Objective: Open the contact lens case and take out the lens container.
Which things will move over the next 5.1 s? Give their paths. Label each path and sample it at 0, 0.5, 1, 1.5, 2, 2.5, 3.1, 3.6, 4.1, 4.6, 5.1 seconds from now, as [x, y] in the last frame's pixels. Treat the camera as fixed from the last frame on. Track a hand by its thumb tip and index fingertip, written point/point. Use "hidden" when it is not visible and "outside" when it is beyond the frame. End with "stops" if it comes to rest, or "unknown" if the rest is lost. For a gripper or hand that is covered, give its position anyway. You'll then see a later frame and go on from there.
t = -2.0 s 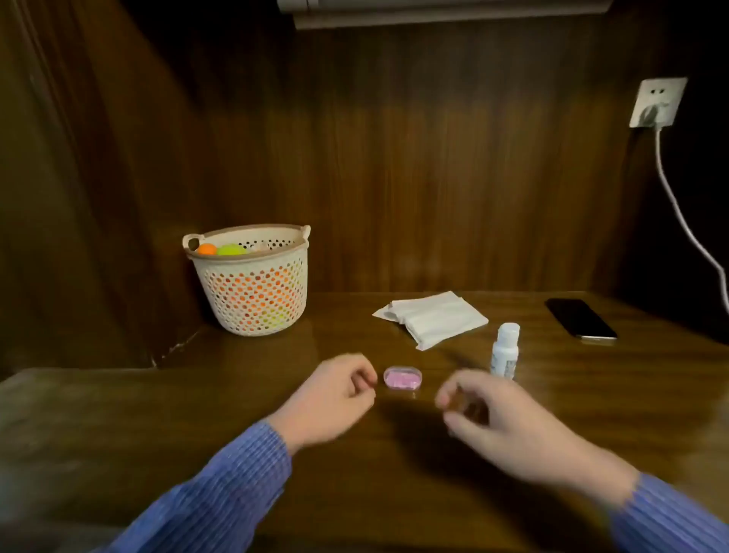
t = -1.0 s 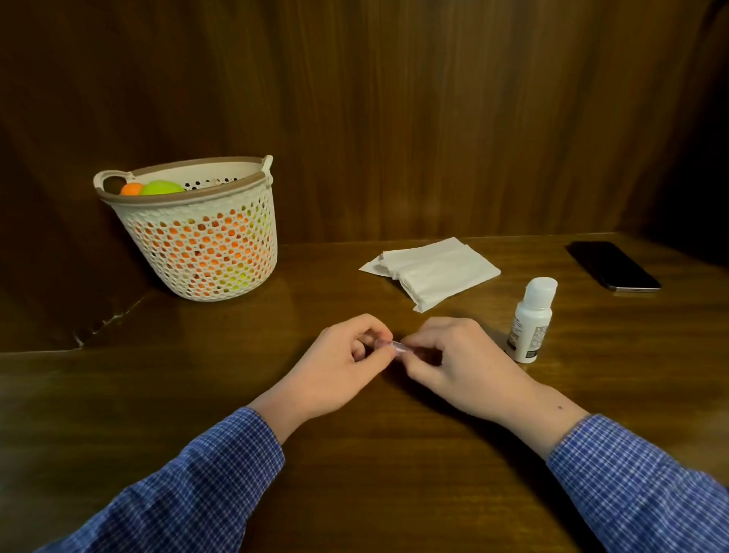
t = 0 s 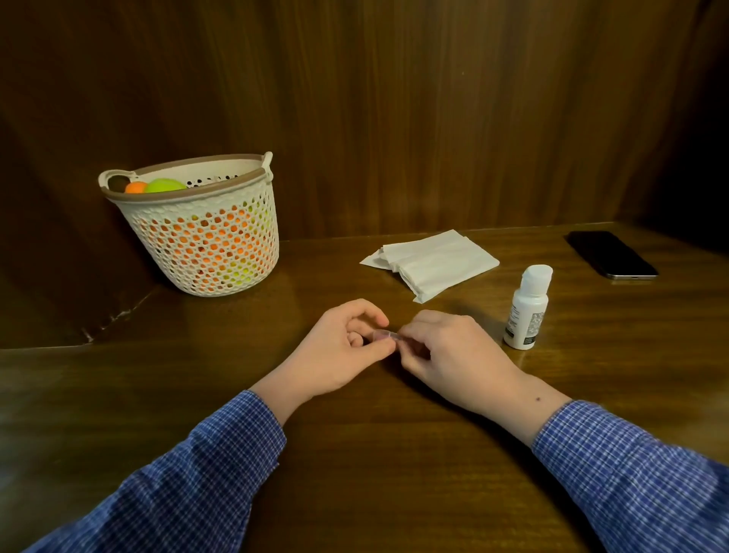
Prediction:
clear oval hinged case: [388, 336] [397, 351] [387, 336] [386, 334] [386, 334] [387, 335] [380, 335] [379, 327] [371, 321] stops
clear two-well lens container: hidden [396, 366] [390, 350] [388, 350] [387, 349] [394, 341] [410, 363] [409, 364] [409, 364] [407, 367] [403, 368]
pink round lens cap: hidden [407, 365] [400, 348] [397, 347] [398, 347] [404, 340] [421, 361] [419, 363] [419, 362] [416, 362] [411, 365]
pink round lens cap: hidden [383, 361] [379, 349] [378, 349] [376, 347] [383, 338] [399, 360] stops
left hand: [393, 340]/[390, 322] [391, 374]/[386, 316] [389, 362]/[367, 295] [389, 362]/[380, 308] [390, 360]/[385, 317] [388, 358]/[386, 316] [371, 345]/[381, 325] [368, 327]/[375, 316] [378, 322]/[379, 288] [400, 367]/[410, 357] [400, 367]/[410, 357]
right hand: [391, 341]/[387, 336] [414, 317]/[406, 319] [403, 336]/[402, 337] [396, 343]/[389, 337] [393, 346]/[396, 342] [398, 340]/[404, 327] [411, 357]/[414, 353] [411, 353]/[411, 354] [406, 371]/[413, 348] [396, 374]/[412, 363] [396, 374]/[410, 364]

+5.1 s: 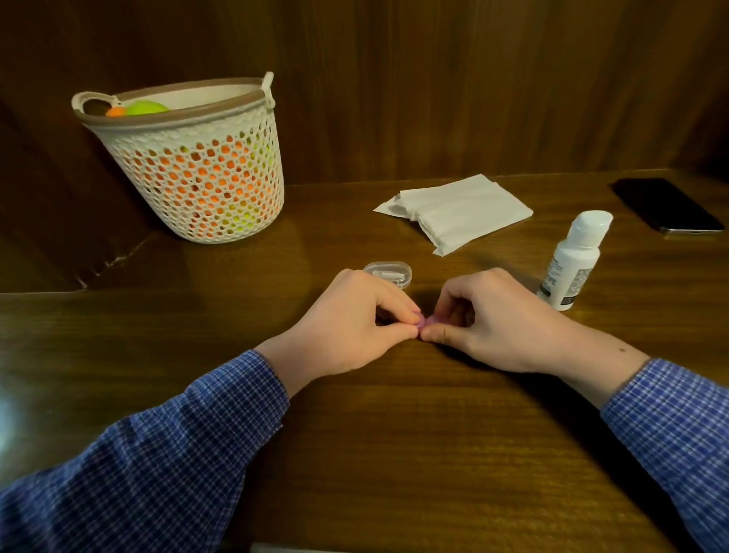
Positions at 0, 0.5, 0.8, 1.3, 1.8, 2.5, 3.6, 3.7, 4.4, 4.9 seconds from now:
left hand: [417, 326]/[429, 315] [416, 329]/[429, 314] [419, 328]/[431, 313] [414, 327]/[427, 314] [414, 328]/[425, 315] [412, 325]/[424, 312] [415, 336]/[422, 328] stops
right hand: [413, 333]/[429, 323] [418, 333]/[429, 323] [415, 333]/[433, 325] [414, 329]/[420, 321] [416, 330]/[421, 328] [417, 338]/[416, 330] [424, 339]/[419, 331] [423, 342]/[420, 332] [420, 349]/[424, 329] [422, 349]/[423, 334]

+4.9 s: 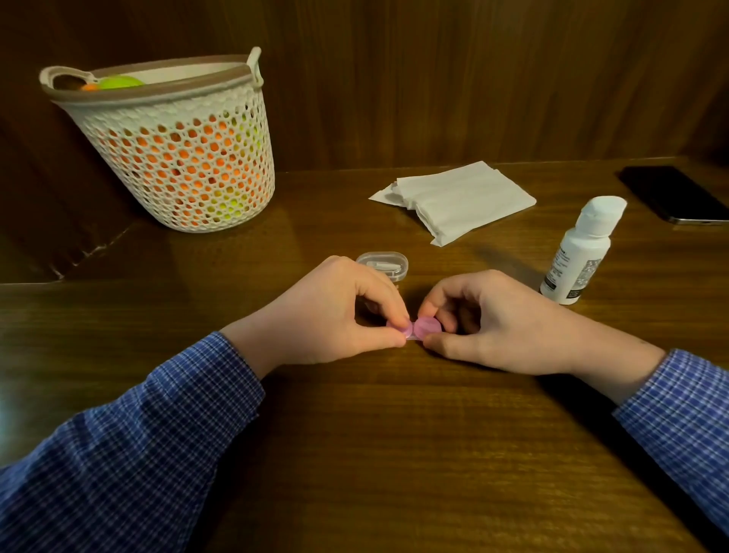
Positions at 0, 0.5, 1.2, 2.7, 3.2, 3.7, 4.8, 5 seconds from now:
left hand: [406, 334]/[415, 325] [407, 337]/[415, 327] [406, 337]/[415, 327] [402, 335]/[412, 323] [403, 334]/[412, 320] [403, 334]/[409, 324] [408, 339]/[412, 276] [407, 340]/[412, 276]
right hand: [418, 345]/[419, 329] [420, 341]/[413, 333] [417, 343]/[417, 314] [430, 339]/[423, 326] [428, 338]/[418, 306] [420, 343]/[416, 289] [421, 350]/[410, 294] [419, 345]/[411, 295]

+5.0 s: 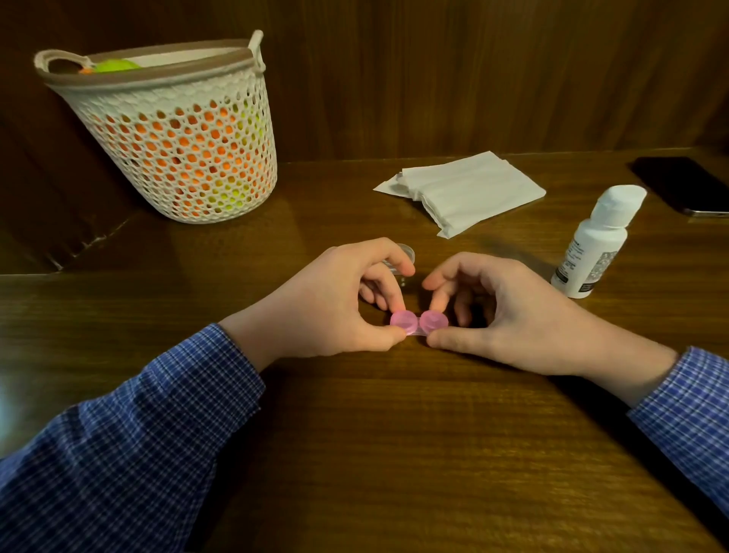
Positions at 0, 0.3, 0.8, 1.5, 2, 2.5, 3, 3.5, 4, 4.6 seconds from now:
pink round lens cap: [433, 322] [433, 321] [434, 316] [456, 272] [439, 292] stops
pink round lens cap: [404, 322] [403, 323] [403, 323] [399, 325] [401, 324] [402, 331] [428, 340] [433, 328] stops
left hand: [413, 334]/[420, 269] [414, 334]/[421, 270] [413, 335]/[421, 274] [406, 337]/[422, 308] [408, 337]/[423, 309] [392, 341]/[423, 266] [420, 336]/[423, 269] [420, 337]/[431, 266] [420, 335]/[420, 274] [421, 337]/[423, 270]
right hand: [426, 340]/[418, 288] [431, 335]/[419, 288] [433, 328]/[419, 288] [447, 288]/[446, 267] [439, 300]/[438, 281] [433, 343]/[436, 292] [428, 328]/[427, 294] [423, 336]/[417, 295] [418, 334]/[422, 326] [417, 339]/[419, 330]

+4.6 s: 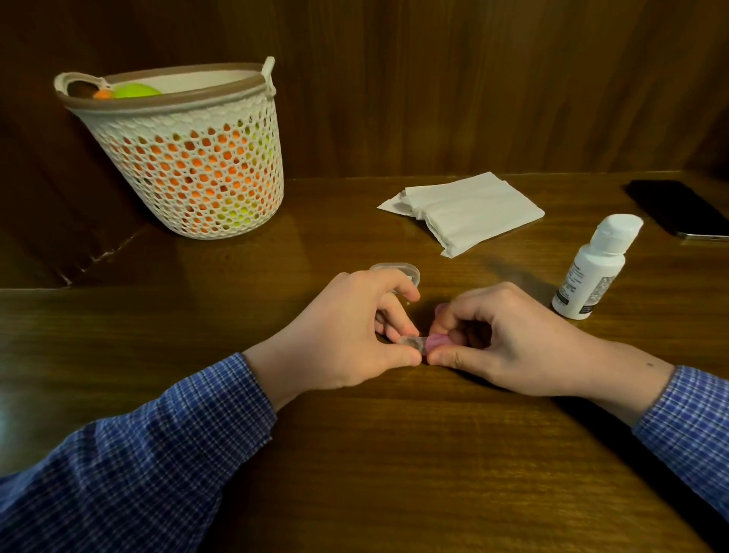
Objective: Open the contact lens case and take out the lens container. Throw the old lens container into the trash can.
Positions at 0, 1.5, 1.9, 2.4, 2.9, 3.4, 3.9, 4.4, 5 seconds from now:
clear two-well lens container: [425, 347] [426, 344] [424, 344] [425, 343] [425, 345] [425, 345] [427, 342] [375, 356] outside
pink round lens cap: [440, 344] [439, 341] [438, 340] [441, 337] [471, 315] [462, 325] stops
left hand: [428, 357]/[429, 291] [426, 357]/[427, 291] [425, 357]/[425, 291] [425, 357]/[426, 291] [426, 355]/[425, 290] [426, 354]/[426, 289] [426, 353]/[428, 287] [371, 366]/[368, 284] outside
right hand: [425, 359]/[426, 350] [437, 356]/[419, 313] [435, 354]/[416, 311] [437, 349]/[420, 309] [464, 325]/[463, 309] [458, 332]/[460, 306] [432, 362]/[424, 300] [385, 376]/[379, 302] outside

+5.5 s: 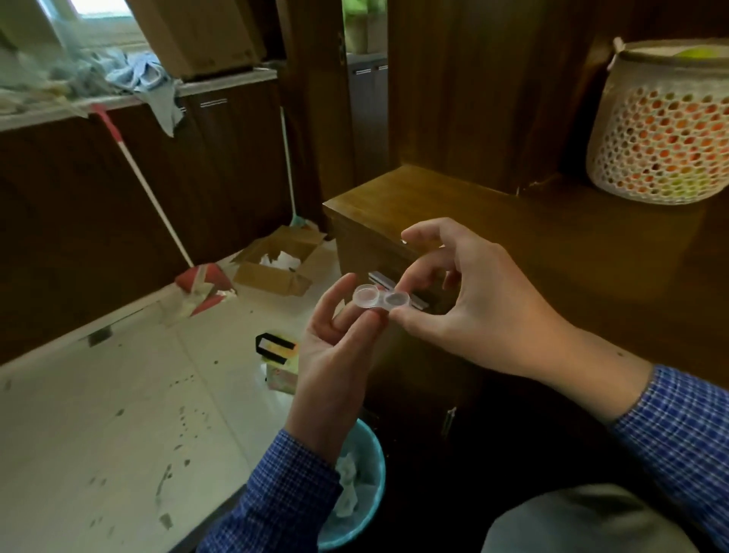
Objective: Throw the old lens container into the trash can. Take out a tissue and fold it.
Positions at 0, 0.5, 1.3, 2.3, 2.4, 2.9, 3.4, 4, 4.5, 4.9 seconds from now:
clear two-well lens container: [380, 299] [315, 315] [313, 413] [662, 238] outside outside outside outside stops
left hand: [376, 311]/[359, 277] [312, 322]/[305, 292] [304, 416]/[317, 401] [694, 232]/[660, 204] outside outside outside outside outside outside
right hand: [380, 315]/[395, 230] [306, 332]/[321, 252] [326, 354]/[331, 311] outside outside outside outside outside outside outside

